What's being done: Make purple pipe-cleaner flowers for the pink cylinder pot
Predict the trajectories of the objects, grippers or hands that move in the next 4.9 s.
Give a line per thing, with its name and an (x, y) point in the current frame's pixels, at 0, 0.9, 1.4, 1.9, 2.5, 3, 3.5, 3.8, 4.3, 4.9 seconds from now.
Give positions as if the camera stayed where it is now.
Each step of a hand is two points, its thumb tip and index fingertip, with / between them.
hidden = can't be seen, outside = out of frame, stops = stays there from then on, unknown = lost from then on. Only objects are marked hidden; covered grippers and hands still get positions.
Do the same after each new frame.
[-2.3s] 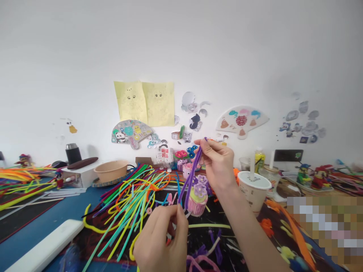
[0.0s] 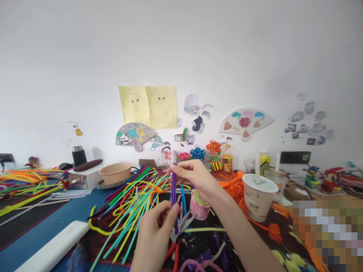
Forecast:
purple pipe cleaner: (174, 193) (191, 181) (204, 169) (202, 167) (194, 160) (190, 157) (189, 160) (191, 163) (192, 157) (201, 156)
left hand: (182, 204)/(177, 223) (192, 157)/(190, 160) (207, 150)/(206, 156) (197, 146)/(194, 153) (199, 152)/(192, 162) (190, 144)/(184, 156) (181, 139)/(181, 152) (183, 141)/(179, 151) (195, 150)/(191, 156) (195, 150)/(203, 146)
right hand: (169, 167)/(167, 173) (182, 166)/(190, 180) (194, 153)/(207, 169) (190, 160)/(197, 172) (189, 164)/(192, 174) (190, 171)/(194, 182) (193, 175)/(197, 185) (195, 174)/(199, 184) (197, 170)/(200, 181) (200, 165)/(203, 175)

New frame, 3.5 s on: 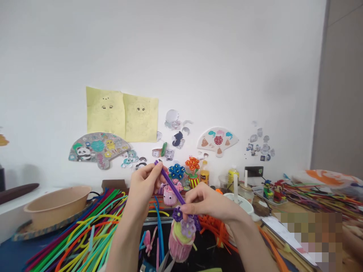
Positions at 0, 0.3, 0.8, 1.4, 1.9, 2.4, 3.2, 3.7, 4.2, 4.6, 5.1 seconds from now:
purple pipe cleaner: (175, 190) (177, 193) (178, 185) (189, 185) (198, 189) (198, 191) (196, 192) (194, 187) (189, 181) (188, 181) (189, 184)
left hand: (166, 163)/(164, 178) (168, 166)/(163, 177) (182, 176)/(176, 184) (182, 177)/(190, 171) (180, 177)/(197, 174) (188, 180)/(197, 179) (190, 185)/(196, 179) (184, 182)/(201, 173) (196, 178)/(189, 180) (195, 179)/(188, 183) (194, 178)/(189, 179)
right hand: (180, 212)/(183, 224) (182, 210)/(186, 222) (184, 203)/(187, 216) (190, 198)/(192, 210) (195, 202)/(196, 209) (197, 190)/(191, 208) (201, 200)/(202, 212) (191, 200)/(198, 212) (185, 195)/(192, 206) (185, 196)/(191, 207) (185, 197)/(199, 208)

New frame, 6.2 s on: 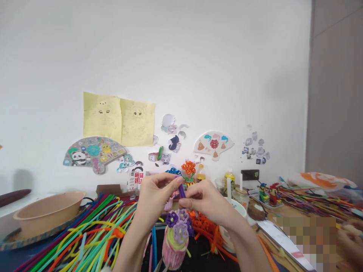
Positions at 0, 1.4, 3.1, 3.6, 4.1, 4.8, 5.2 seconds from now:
purple pipe cleaner: (181, 190) (180, 184) (167, 210) (151, 235) (152, 233) (189, 168) (197, 164)
purple pipe cleaner: hidden hidden hidden hidden hidden (150, 159) (161, 179)
left hand: (184, 179)/(181, 182) (175, 173)/(176, 179) (82, 226)/(77, 238) unknown
right hand: (175, 203)/(196, 212) (176, 199)/(195, 211) (165, 229)/(191, 231) (153, 257)/(180, 250) (154, 256)/(181, 244) (182, 177)/(177, 186) (189, 169)/(182, 175)

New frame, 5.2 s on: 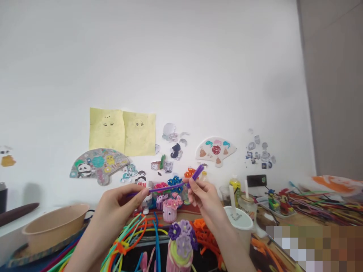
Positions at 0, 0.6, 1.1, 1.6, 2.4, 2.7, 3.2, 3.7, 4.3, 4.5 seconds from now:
purple pipe cleaner: (197, 173) (140, 264) hidden hidden hidden hidden hidden hidden hidden hidden
purple pipe cleaner: (162, 189) (144, 163) (176, 184) (174, 183) (157, 257) (157, 271) (151, 190) (162, 178) (176, 199) (176, 212)
left hand: (154, 190)/(151, 198) (122, 179)/(119, 181) (151, 189)/(147, 195) (151, 174)/(156, 178) (160, 244)/(157, 245) (163, 265)/(161, 262) (149, 182)/(149, 189) (154, 175)/(153, 182) (167, 180)/(169, 188) (178, 192)/(177, 204)
right hand: (189, 179)/(183, 184) outside (194, 175)/(190, 171) (178, 185)/(176, 192) (185, 185)/(182, 192) (183, 187)/(180, 193) (184, 193)/(182, 195) (194, 179)/(200, 167) (198, 176)/(194, 176) (195, 177)/(193, 178)

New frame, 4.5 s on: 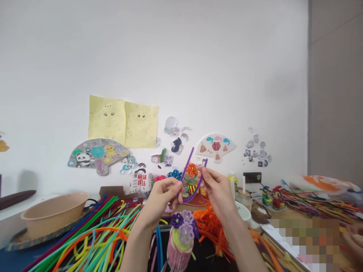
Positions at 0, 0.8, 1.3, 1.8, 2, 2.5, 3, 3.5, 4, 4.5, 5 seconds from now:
purple pipe cleaner: (182, 202) (188, 201) (190, 198) (184, 201) (184, 200) (183, 198) (181, 200) (180, 200) (179, 199) (181, 202) (178, 206)
left hand: (185, 182)/(183, 194) (194, 201)/(187, 212) (186, 192)/(187, 194) (185, 177)/(184, 181) (185, 178)/(184, 180) (184, 176)/(185, 177) (184, 176)/(186, 179) (184, 177)/(185, 181) (185, 177)/(185, 179) (184, 177)/(182, 180) (187, 182)/(185, 188)
right hand: (202, 169)/(198, 170) (195, 172)/(194, 172) (188, 179)/(186, 179) (182, 184)/(178, 185) (181, 184)/(177, 184) (181, 182)/(179, 184) (182, 183)/(177, 182) (180, 184)/(176, 185) (180, 184)/(175, 186) (181, 186)/(179, 191) (187, 181)/(186, 182)

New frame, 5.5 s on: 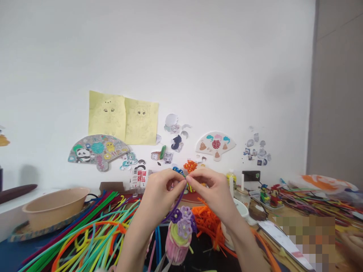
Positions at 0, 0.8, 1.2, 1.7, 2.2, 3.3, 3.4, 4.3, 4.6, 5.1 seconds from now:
purple pipe cleaner: (177, 200) (190, 175) (188, 173) (188, 173) (188, 173) (189, 175) (190, 174) (192, 174) (193, 174) (196, 174)
left hand: (186, 181)/(186, 188) (193, 175)/(192, 192) (189, 175)/(187, 191) (189, 176)/(184, 193) (189, 177)/(187, 193) (192, 177)/(192, 178) (192, 178)/(191, 172) (189, 179)/(190, 187) (190, 179)/(191, 185) (187, 183)/(190, 190)
right hand: (188, 178)/(188, 182) (195, 169)/(195, 172) (190, 174)/(190, 172) (188, 176)/(187, 178) (186, 175)/(186, 177) (196, 168)/(196, 170) (197, 167)/(197, 169) (195, 168)/(195, 174) (199, 167)/(198, 172) (204, 165)/(203, 169)

